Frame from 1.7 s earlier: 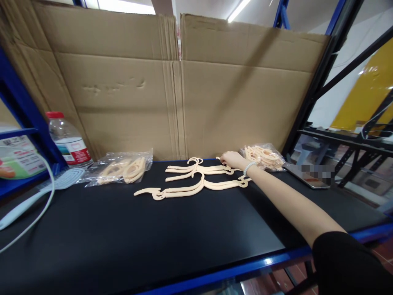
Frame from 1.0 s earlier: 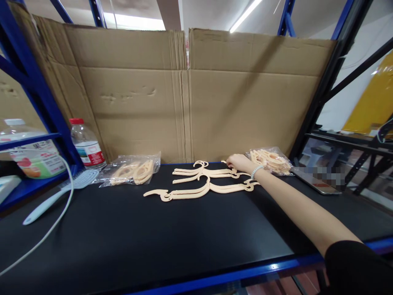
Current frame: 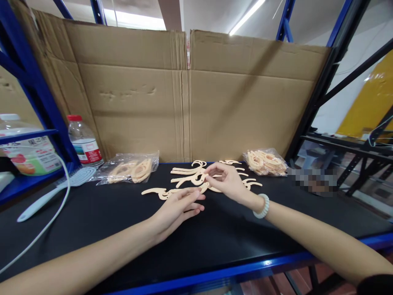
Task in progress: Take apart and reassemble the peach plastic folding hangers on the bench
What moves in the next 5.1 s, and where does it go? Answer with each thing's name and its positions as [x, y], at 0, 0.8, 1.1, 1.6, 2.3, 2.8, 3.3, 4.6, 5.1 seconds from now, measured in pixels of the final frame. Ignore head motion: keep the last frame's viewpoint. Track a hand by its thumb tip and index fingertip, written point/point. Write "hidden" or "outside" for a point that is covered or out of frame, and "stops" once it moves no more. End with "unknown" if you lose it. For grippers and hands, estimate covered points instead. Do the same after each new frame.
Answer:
peach folding hanger body: [200, 170] [201, 172] [204, 156] [215, 159] [223, 171] [222, 177] [219, 180] [212, 170] [213, 172]
peach hanger end piece: [202, 186] [166, 183] [165, 181] [163, 176] [160, 180] [163, 180] [163, 183] [149, 192] [158, 194]
left hand: [200, 190]/[202, 191] [183, 190]/[178, 194] [181, 189]/[176, 193] [179, 188]/[174, 189] [177, 186]/[175, 188] [179, 188]/[176, 191] [178, 193]/[173, 194] [172, 190]/[165, 191] [187, 233]/[198, 236]
right hand: [205, 178]/[205, 175] [217, 175]/[217, 178] [221, 163]/[220, 164] [230, 170]/[227, 169] [231, 179]/[233, 179] [230, 182]/[231, 183] [229, 184]/[229, 184] [226, 183]/[226, 183] [227, 184]/[228, 186]

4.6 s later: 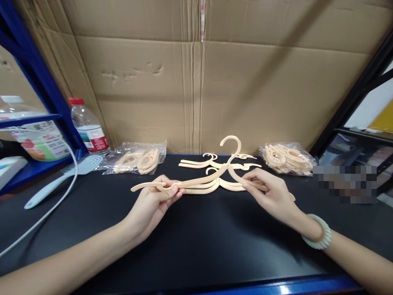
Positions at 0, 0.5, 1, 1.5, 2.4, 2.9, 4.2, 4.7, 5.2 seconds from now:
peach folding hanger body: [227, 166] [226, 168] [220, 182] stops
peach hanger end piece: [154, 188] [163, 192] [161, 192] [161, 191] [162, 187] stops
left hand: [180, 187]/[171, 188] [197, 242]/[210, 249] [198, 237]/[204, 218] [197, 235]/[204, 213] [196, 220]/[202, 206] [195, 227]/[205, 221] stops
right hand: [244, 183]/[243, 182] [243, 184]/[245, 186] [240, 192]/[239, 194] [240, 192]/[233, 182] [241, 188]/[234, 187] [245, 210]/[247, 217] [241, 206]/[238, 212] [248, 207]/[245, 218] [246, 206]/[237, 212]

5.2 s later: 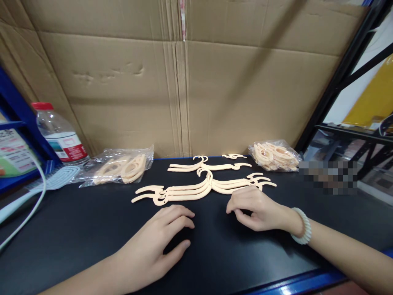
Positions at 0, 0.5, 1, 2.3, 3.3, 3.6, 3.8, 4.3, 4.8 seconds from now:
peach hanger end piece: [233, 157] [233, 157] [233, 157] [233, 157] [229, 156] [228, 155] [226, 152] [169, 202] [152, 196]
left hand: [184, 238]/[195, 232] [184, 239]/[195, 232] [184, 239]/[195, 232] [184, 239]/[194, 232] [183, 239]/[193, 235] [183, 238]/[193, 234] [183, 236]/[195, 227] [183, 207]/[182, 212] [174, 195]/[174, 199]
right hand: [237, 209]/[229, 217] [233, 212]/[229, 219] [235, 212]/[232, 220] [230, 216]/[229, 220] [227, 157]/[228, 156] [231, 151]/[226, 151] [225, 145]/[223, 144] [179, 215]/[189, 212] [218, 168]/[216, 168]

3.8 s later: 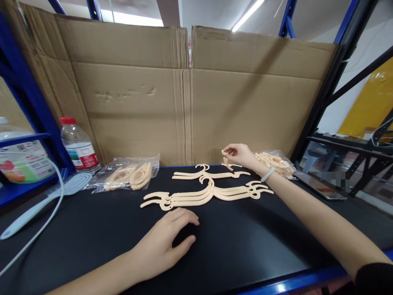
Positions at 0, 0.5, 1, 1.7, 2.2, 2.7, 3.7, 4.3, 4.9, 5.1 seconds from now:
peach folding hanger body: [204, 173] [204, 173] [203, 174] [212, 160] [225, 179] [226, 182] [221, 189] [218, 184] [217, 172] [222, 167]
peach hanger end piece: [227, 161] [181, 202] [166, 197] [146, 192] [152, 186] [155, 187] [156, 190] [153, 192] [149, 196] [158, 183]
left hand: [190, 236]/[200, 228] [191, 209]/[189, 214] [182, 198]/[181, 202] [171, 189]/[170, 187] [173, 192]/[170, 197] [175, 194]/[172, 198] [177, 202]/[168, 204] [175, 202]/[164, 203] [172, 194]/[166, 196] [184, 211]/[183, 215]
right hand: [225, 154]/[223, 154] [187, 215]/[196, 213] [219, 176]/[218, 175] [229, 172]/[227, 167] [235, 186]/[233, 187] [236, 186]/[233, 185] [236, 189]/[232, 189] [235, 191]/[230, 189] [235, 189]/[229, 185] [237, 184]/[233, 182]

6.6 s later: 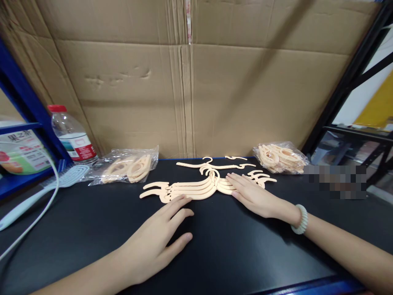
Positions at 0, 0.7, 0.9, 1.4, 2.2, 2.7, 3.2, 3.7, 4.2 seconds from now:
left hand: [186, 234]/[196, 218] [185, 236]/[202, 227] [185, 236]/[202, 228] [185, 236]/[201, 227] [186, 236]/[200, 227] [186, 235]/[201, 227] stops
right hand: [232, 193]/[225, 179] [236, 202]/[230, 207] [236, 201]/[230, 207] [237, 204]/[233, 208] [236, 204]/[233, 208] [235, 204]/[233, 208] [235, 187]/[231, 189] [229, 156]/[229, 155] [224, 159]/[225, 157]

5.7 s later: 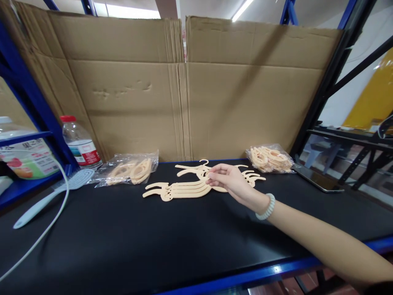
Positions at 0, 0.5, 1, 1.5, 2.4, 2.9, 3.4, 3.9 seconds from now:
peach folding hanger body: [203, 166] [203, 166] [203, 166] [203, 166] [206, 152] [219, 169] [222, 173] [223, 175]
peach hanger end piece: [196, 171] [200, 170] [198, 171] [183, 194] [159, 182] [152, 181] [156, 180] [157, 180]
right hand: [208, 175]/[211, 174] [212, 172]/[215, 171] [210, 174]/[212, 172] [192, 192]/[195, 190] [218, 160]/[218, 160] [229, 179]/[227, 178] [230, 180]/[230, 182] [230, 180]/[229, 181]

